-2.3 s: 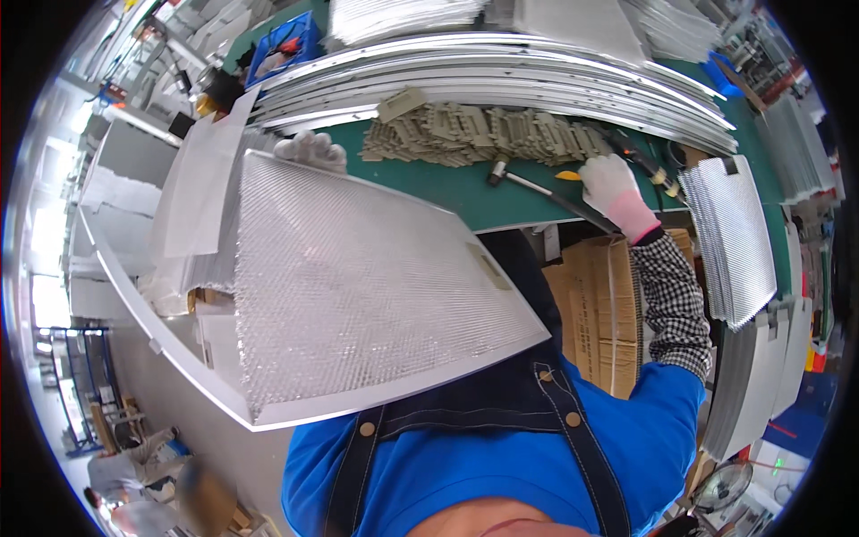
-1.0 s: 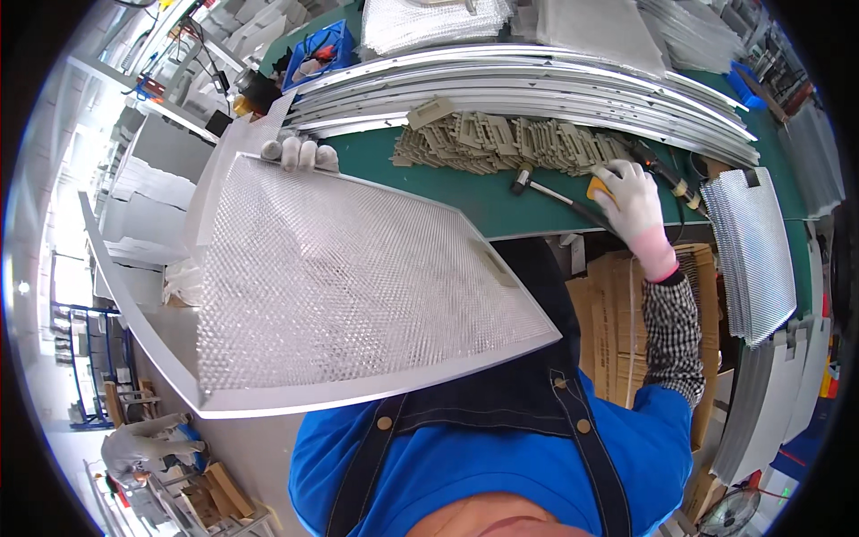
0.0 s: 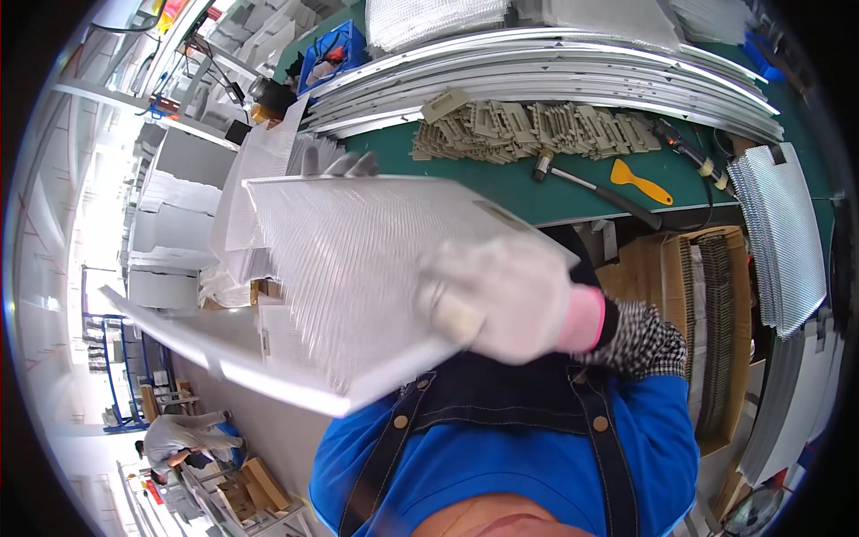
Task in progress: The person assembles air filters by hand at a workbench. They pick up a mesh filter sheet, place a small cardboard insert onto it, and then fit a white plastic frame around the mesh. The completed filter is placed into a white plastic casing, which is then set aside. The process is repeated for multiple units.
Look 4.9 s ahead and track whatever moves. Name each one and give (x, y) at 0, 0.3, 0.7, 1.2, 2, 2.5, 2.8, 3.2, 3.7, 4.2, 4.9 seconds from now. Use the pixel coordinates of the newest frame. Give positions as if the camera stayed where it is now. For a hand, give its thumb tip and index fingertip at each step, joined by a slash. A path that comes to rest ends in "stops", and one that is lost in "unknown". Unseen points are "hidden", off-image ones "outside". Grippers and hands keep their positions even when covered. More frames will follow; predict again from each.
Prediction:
metal-framed mesh filter: (383, 262) (440, 136) (473, 148) (510, 228) (514, 229) (524, 240) (518, 247) (512, 252) (511, 247) (514, 255) (375, 168)
left hand: (295, 189)/(311, 153) (302, 179)/(308, 155) (369, 169)/(384, 162) (414, 182)/(360, 151) (451, 175)/(451, 155) (472, 199)/(464, 174) (505, 203)/(470, 141) (496, 206)/(433, 142) (452, 197)/(444, 173) (444, 194)/(460, 190) (483, 127)/(475, 107)
right hand: (451, 314)/(432, 284) (557, 137)/(559, 100) (587, 144)/(584, 116) (554, 122)/(552, 118) (579, 153)/(569, 141) (522, 181)/(515, 163) (530, 197)/(520, 181) (538, 209)/(491, 182) (519, 196)/(486, 170) (499, 206)/(503, 180) (581, 179)/(579, 173)

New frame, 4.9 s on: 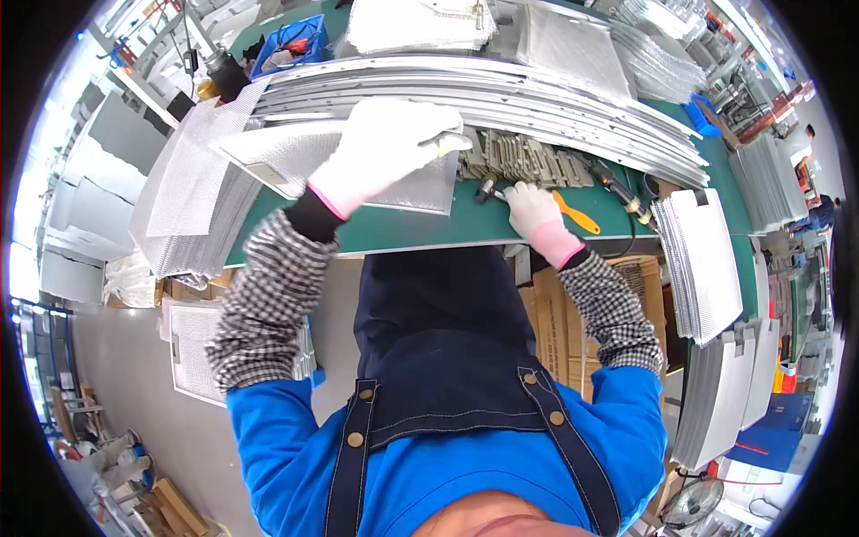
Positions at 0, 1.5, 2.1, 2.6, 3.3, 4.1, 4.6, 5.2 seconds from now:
metal-framed mesh filter: (342, 164) (341, 151) (336, 160) (333, 154) (328, 148) (327, 154) (326, 152) (317, 170)
small black-handled mallet: (517, 203) (530, 177) (513, 127) (554, 147) (517, 197) stops
power screwdriver with gray screw feeder: hidden hidden hidden hidden hidden (396, 11) (527, 33) (451, 47)
left hand: (459, 143)/(454, 123) (477, 135)/(454, 102) (470, 146)/(451, 118) (473, 145)/(455, 120) (462, 126)/(441, 110) (463, 138)/(448, 108) (459, 152)/(453, 127) (435, 185)/(394, 124)
right hand: (513, 206)/(512, 200) (578, 130)/(555, 145) (521, 123)/(501, 103) (532, 143)/(527, 124) outside outside outside outside

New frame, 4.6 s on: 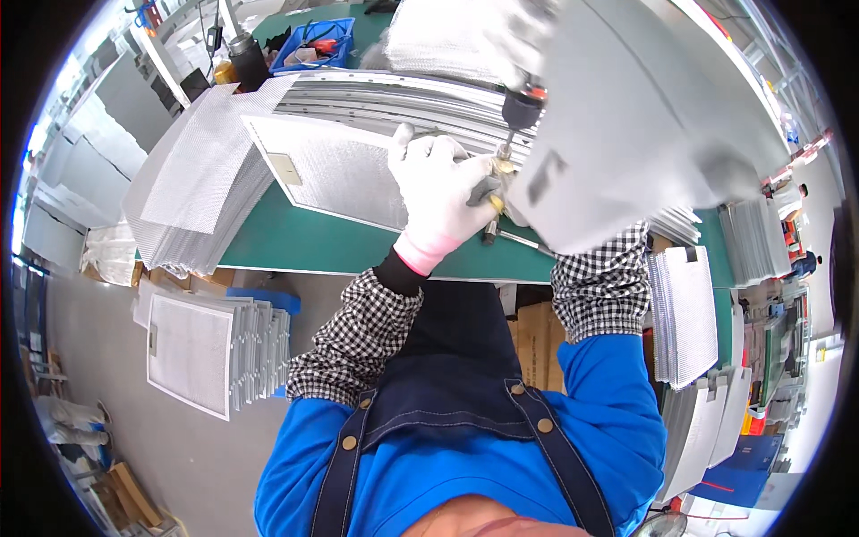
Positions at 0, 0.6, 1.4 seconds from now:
metal-framed mesh filter: (357, 172) (355, 194) (431, 261)
power screwdriver with gray screw feeder: (611, 121) (528, 105) (511, 133)
left hand: (489, 195)/(491, 171) (468, 228)/(445, 164) (360, 219)/(356, 187)
right hand: outside (636, 24)/outside outside

